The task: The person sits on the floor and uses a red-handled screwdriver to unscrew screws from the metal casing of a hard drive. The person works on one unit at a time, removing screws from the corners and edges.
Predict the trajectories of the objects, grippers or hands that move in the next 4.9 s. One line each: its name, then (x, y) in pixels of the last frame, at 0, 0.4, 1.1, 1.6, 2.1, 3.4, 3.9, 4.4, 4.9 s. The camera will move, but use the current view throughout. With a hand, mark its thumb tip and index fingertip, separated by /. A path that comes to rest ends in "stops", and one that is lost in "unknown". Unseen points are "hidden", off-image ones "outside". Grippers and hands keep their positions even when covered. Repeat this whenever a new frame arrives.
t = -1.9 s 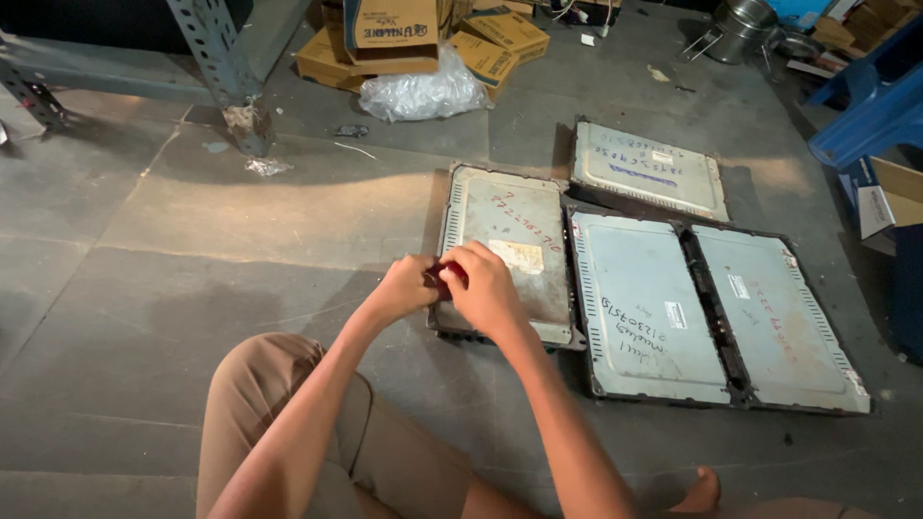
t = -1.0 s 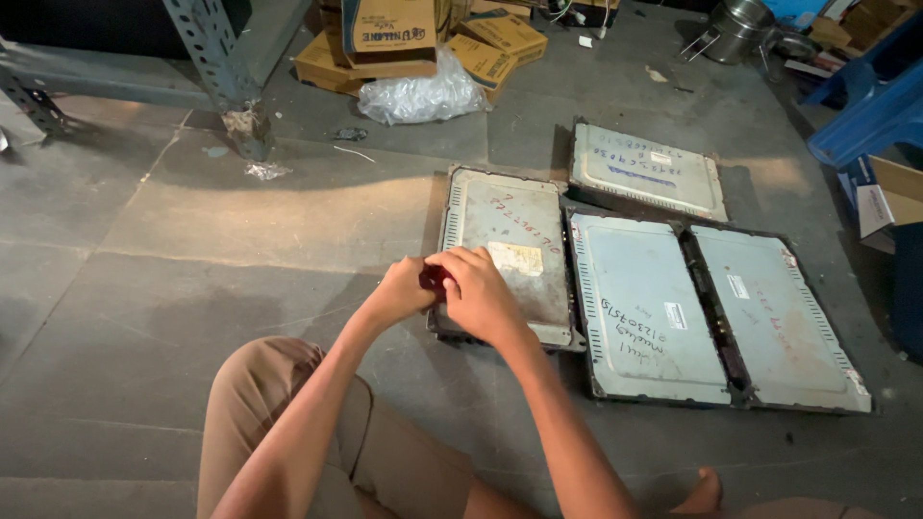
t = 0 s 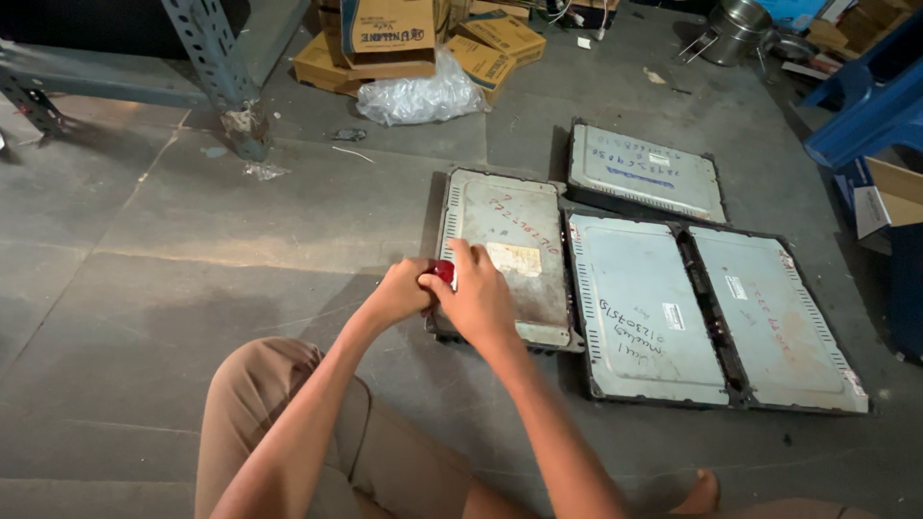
red-handled screwdriver: (441, 271) (438, 270) (437, 272) (435, 277) (433, 271) (484, 286) (494, 284) (499, 281) (503, 280)
left hand: (434, 290)/(442, 282) (433, 287)/(441, 274) (436, 290)/(442, 280) (435, 291)/(440, 279) (431, 289)/(437, 277) (407, 276)/(414, 269) (433, 278)/(429, 277) (368, 267)/(377, 269) (328, 264)/(325, 261)
right hand: (430, 276)/(450, 252) (435, 274)/(449, 261) (441, 281)/(441, 254) (441, 276)/(448, 260) (436, 282)/(437, 262) (477, 294)/(474, 273) (486, 294)/(486, 276) (491, 291)/(491, 273) (494, 290)/(493, 274)

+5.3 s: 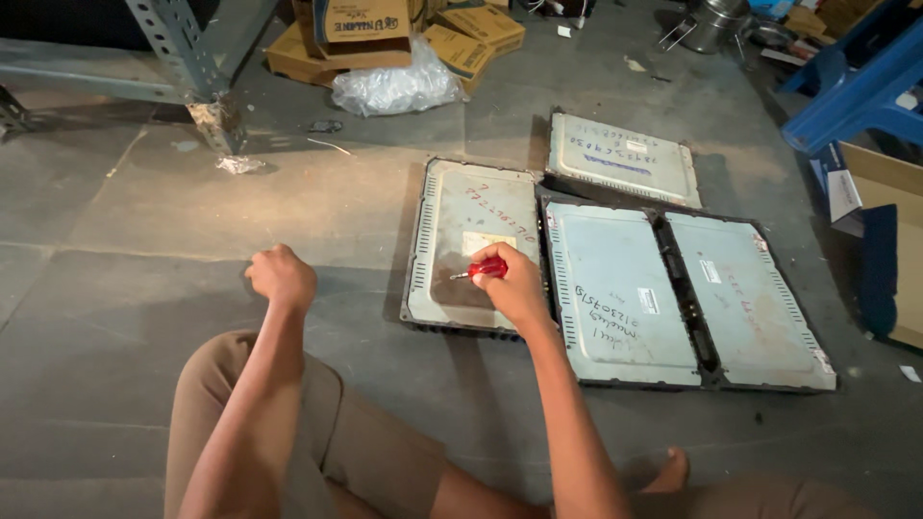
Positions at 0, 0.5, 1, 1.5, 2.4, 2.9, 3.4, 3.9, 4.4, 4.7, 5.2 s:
red-handled screwdriver: (485, 268) (531, 263) (556, 306) (484, 313) (502, 244) (521, 220) (481, 271) (409, 304) (401, 304) (424, 293) (570, 280)
rusty metal casing with yellowed label: (476, 244) (483, 246) (481, 245) (460, 231) (430, 194) (422, 187) (412, 181) (455, 212) (465, 233) (464, 237) (469, 230)
left hand: (290, 265)/(283, 261) (429, 275)/(411, 284) (420, 275)/(401, 294) (366, 232)/(346, 259) (415, 291)/(365, 222) (377, 269)/(346, 215) (355, 219)/(345, 216) (421, 261)/(399, 227) (409, 260)/(408, 231) (420, 241)/(412, 218) (508, 335)/(513, 290)
right hand: (477, 279)/(477, 261) (533, 246)/(526, 249) (532, 320)/(554, 327) (458, 327)/(474, 324) (481, 247)/(500, 248) (508, 235)/(524, 230) (474, 284)/(496, 273) (407, 320)/(429, 312) (380, 315)/(408, 323) (414, 305)/(428, 295) (557, 291)/(559, 282)

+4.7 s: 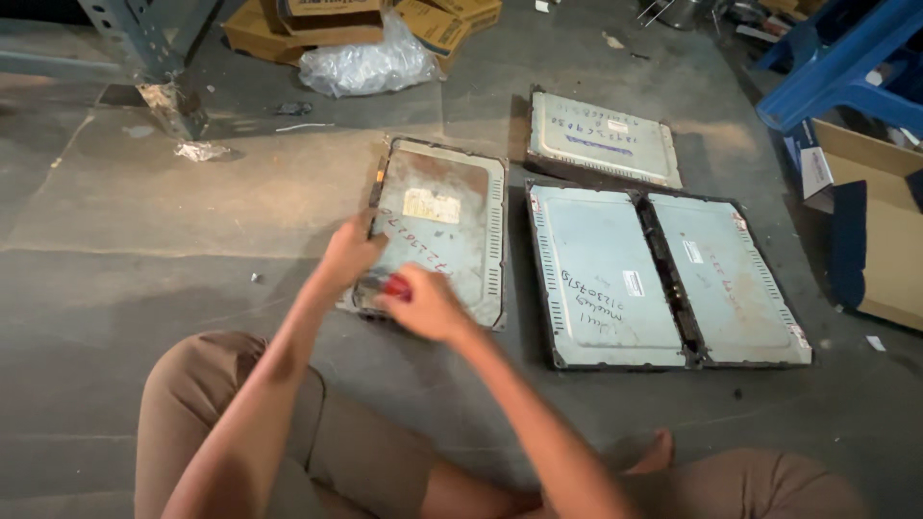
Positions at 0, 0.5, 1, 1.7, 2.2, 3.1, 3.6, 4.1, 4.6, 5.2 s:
red-handled screwdriver: (394, 287) (541, 269) (537, 246) (522, 242) (523, 241) (518, 235) (506, 228) stops
rusty metal casing with yellowed label: (434, 228) (438, 222) (434, 202) stops
left hand: (389, 233)/(380, 209) (481, 326)/(484, 281) (486, 295)/(492, 258) (436, 260)/(418, 222) (423, 263)/(402, 225) (424, 258)/(402, 221) stops
right hand: (384, 299)/(398, 289) (528, 281)/(530, 271) (528, 250)/(535, 240) (518, 242)/(525, 230) (519, 241)/(525, 229) (503, 231)/(511, 216) stops

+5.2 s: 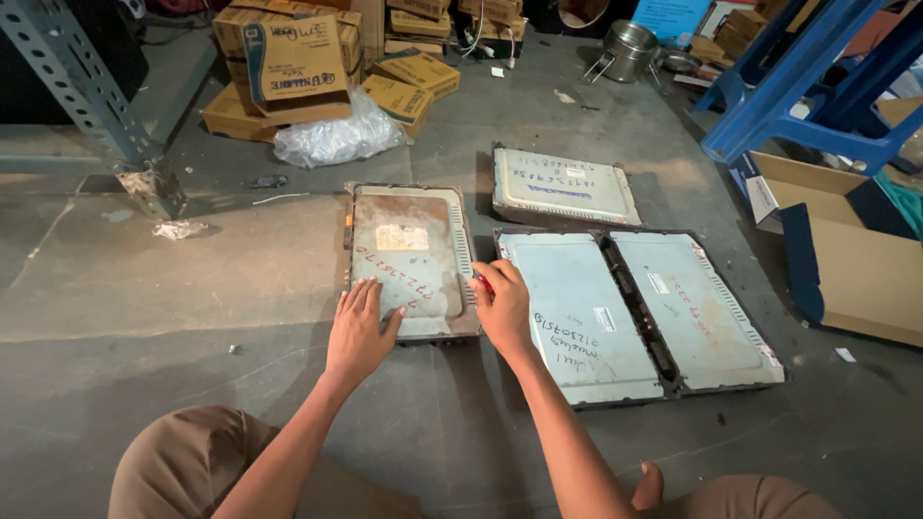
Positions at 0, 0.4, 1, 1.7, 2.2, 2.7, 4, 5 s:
left hand: (400, 310)/(377, 281) (400, 309)/(378, 282) (400, 310)/(377, 283) (400, 312)/(377, 285) (400, 312)/(378, 285) (401, 310)/(378, 284) (481, 298)/(481, 289) (479, 299)/(478, 289)

